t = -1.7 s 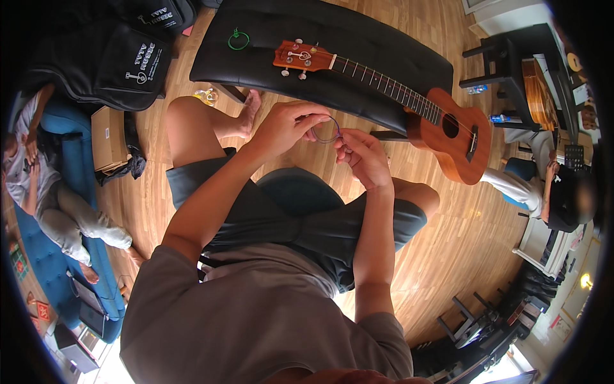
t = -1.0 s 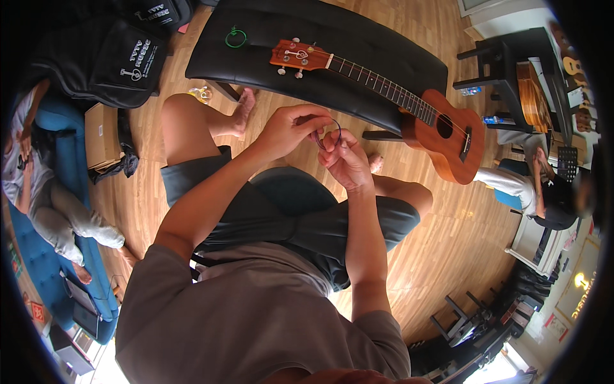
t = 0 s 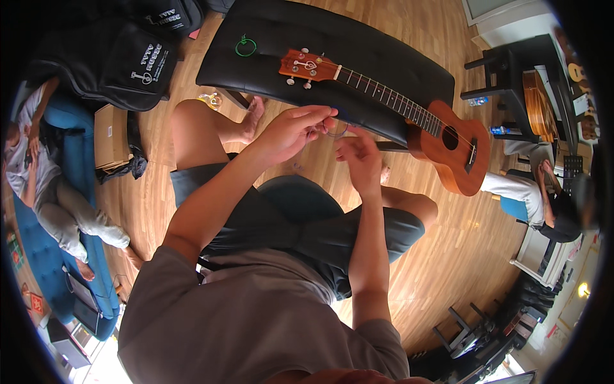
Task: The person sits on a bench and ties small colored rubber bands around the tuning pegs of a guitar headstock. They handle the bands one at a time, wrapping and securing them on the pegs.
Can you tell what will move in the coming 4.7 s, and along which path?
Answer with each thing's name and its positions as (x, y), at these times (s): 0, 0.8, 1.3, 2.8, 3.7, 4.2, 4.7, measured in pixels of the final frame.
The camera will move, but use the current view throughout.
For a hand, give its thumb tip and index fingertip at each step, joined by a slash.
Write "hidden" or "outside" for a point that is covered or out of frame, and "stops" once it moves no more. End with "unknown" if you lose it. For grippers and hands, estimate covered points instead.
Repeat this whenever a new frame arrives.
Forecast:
blue coiled string loop: (335, 126) (329, 110) (340, 122) (341, 135) (339, 135) (335, 129) (334, 134)
left hand: (322, 112)/(335, 114) (307, 98)/(319, 100) (319, 108)/(332, 113) (333, 133)/(340, 132) (331, 124)/(339, 125) (326, 119)/(333, 121) (326, 126)/(329, 127)
right hand: (337, 145)/(345, 125) (378, 138)/(370, 132) (380, 141)/(375, 133) (344, 143)/(341, 132) (372, 134)/(375, 125) (362, 136)/(368, 125) (341, 142)/(338, 128)

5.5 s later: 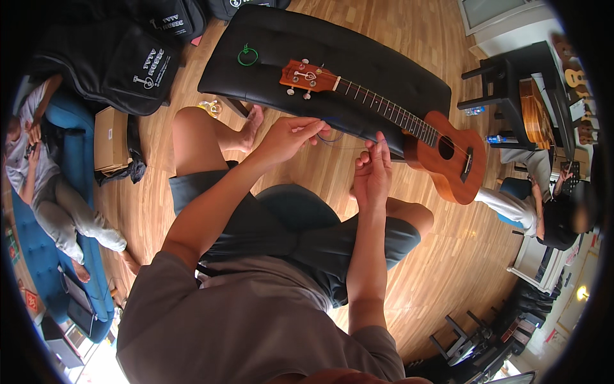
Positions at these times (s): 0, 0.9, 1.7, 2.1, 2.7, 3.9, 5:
blue coiled string loop: (330, 132) (327, 147) (320, 157) (323, 150) (337, 146) (333, 152) (337, 155)
left hand: (321, 125)/(326, 128) (322, 138)/(325, 142) (322, 148)/(326, 143) (321, 147)/(323, 144) (328, 142)/(334, 138) (328, 147)/(335, 140) (329, 141)/(333, 133)
right hand: (375, 148)/(372, 138) (336, 149)/(338, 140) (329, 155)/(330, 145) (344, 147)/(346, 138) (352, 145)/(345, 142) (346, 147)/(341, 144) (351, 149)/(344, 145)

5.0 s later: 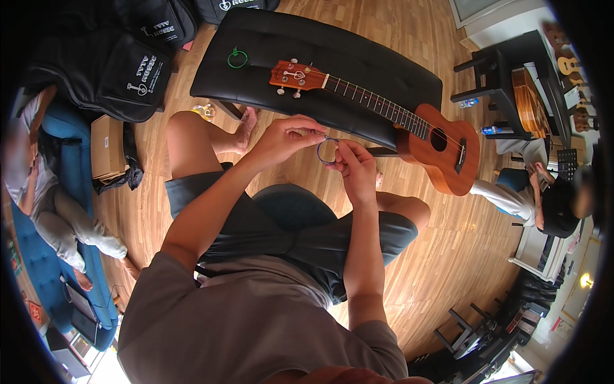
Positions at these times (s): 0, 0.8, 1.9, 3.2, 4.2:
blue coiled string loop: (329, 152) (329, 146) hidden (270, 31) (270, 31)
green coiled string loop: (237, 59) (237, 59) hidden hidden (243, 25)
left hand: (320, 138)/(324, 130) (318, 138)/(326, 138) (270, 36)/(265, 31) (240, 55)/(241, 45) (268, 42)/(268, 41)
right hand: (343, 144)/(335, 142) (345, 143)/(338, 140) (327, 143)/(326, 139) (324, 151)/(324, 149) (318, 152)/(318, 151)

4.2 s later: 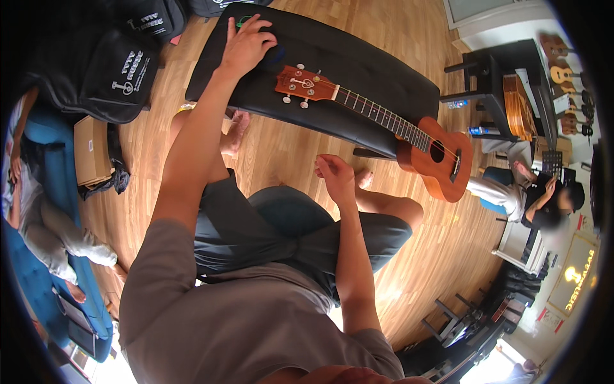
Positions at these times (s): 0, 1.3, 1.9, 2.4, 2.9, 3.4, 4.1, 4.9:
brown wooden ukulele: (405, 130) (405, 130) (405, 130) (401, 129) (407, 131) (409, 134) (413, 139) (406, 136)
left hand: (272, 42)/(271, 41) (263, 52)/(257, 40) (289, 59)/(287, 59) (295, 53)/(292, 54) (303, 62)/(311, 74) (303, 51)/(318, 67) (305, 65)/(314, 68) (303, 68)/(311, 70)
right hand: (320, 160)/(319, 158) (323, 167)/(324, 164) (331, 147)/(346, 135) (320, 105)/(339, 81) (327, 116)/(349, 90) (333, 115)/(356, 89) (333, 122)/(352, 93) (322, 123)/(341, 96)

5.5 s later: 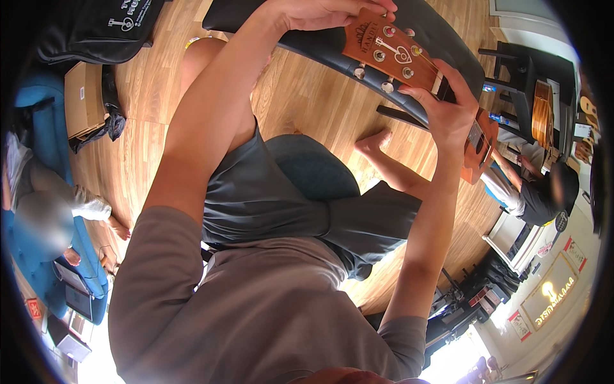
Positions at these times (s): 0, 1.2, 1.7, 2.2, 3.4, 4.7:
brown wooden ukulele: (468, 126) (466, 115) (463, 115) (453, 113) (467, 127) (469, 125)
left hand: (375, 7)/(390, 11) outside/(395, 12) outside/(380, 8) (366, 14)/(365, 20) (388, 10)/(389, 18) (364, 6)/(396, 2)
right hand: (402, 86)/(432, 60) (403, 71)/(426, 46) (394, 70)/(418, 51) (381, 78)/(401, 57) (403, 88)/(425, 66) (406, 84)/(428, 63)

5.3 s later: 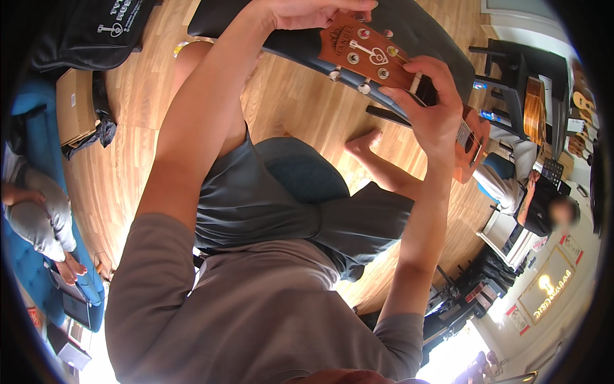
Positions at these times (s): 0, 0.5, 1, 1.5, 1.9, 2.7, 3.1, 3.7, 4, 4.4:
brown wooden ukulele: (456, 125) (449, 118) (450, 119) (450, 108) (449, 101) (445, 96) (460, 113) (492, 120) (481, 104) (478, 100)
left hand: (367, 4)/(365, 17) (353, 19)/(353, 25) (348, 15)/(354, 21) outside outside outside outside/(396, 5) (403, 14)/(427, 14) (400, 5)/(409, 13) (389, 0)/(409, 9)
right hand: (386, 90)/(407, 67) (371, 87)/(391, 64) (374, 86)/(393, 63) (380, 56)/(403, 39) (377, 18)/(383, 12) (350, 49)/(375, 11) (374, 77)/(400, 34) (421, 98)/(462, 53) (399, 88)/(427, 42) (403, 82)/(433, 39)

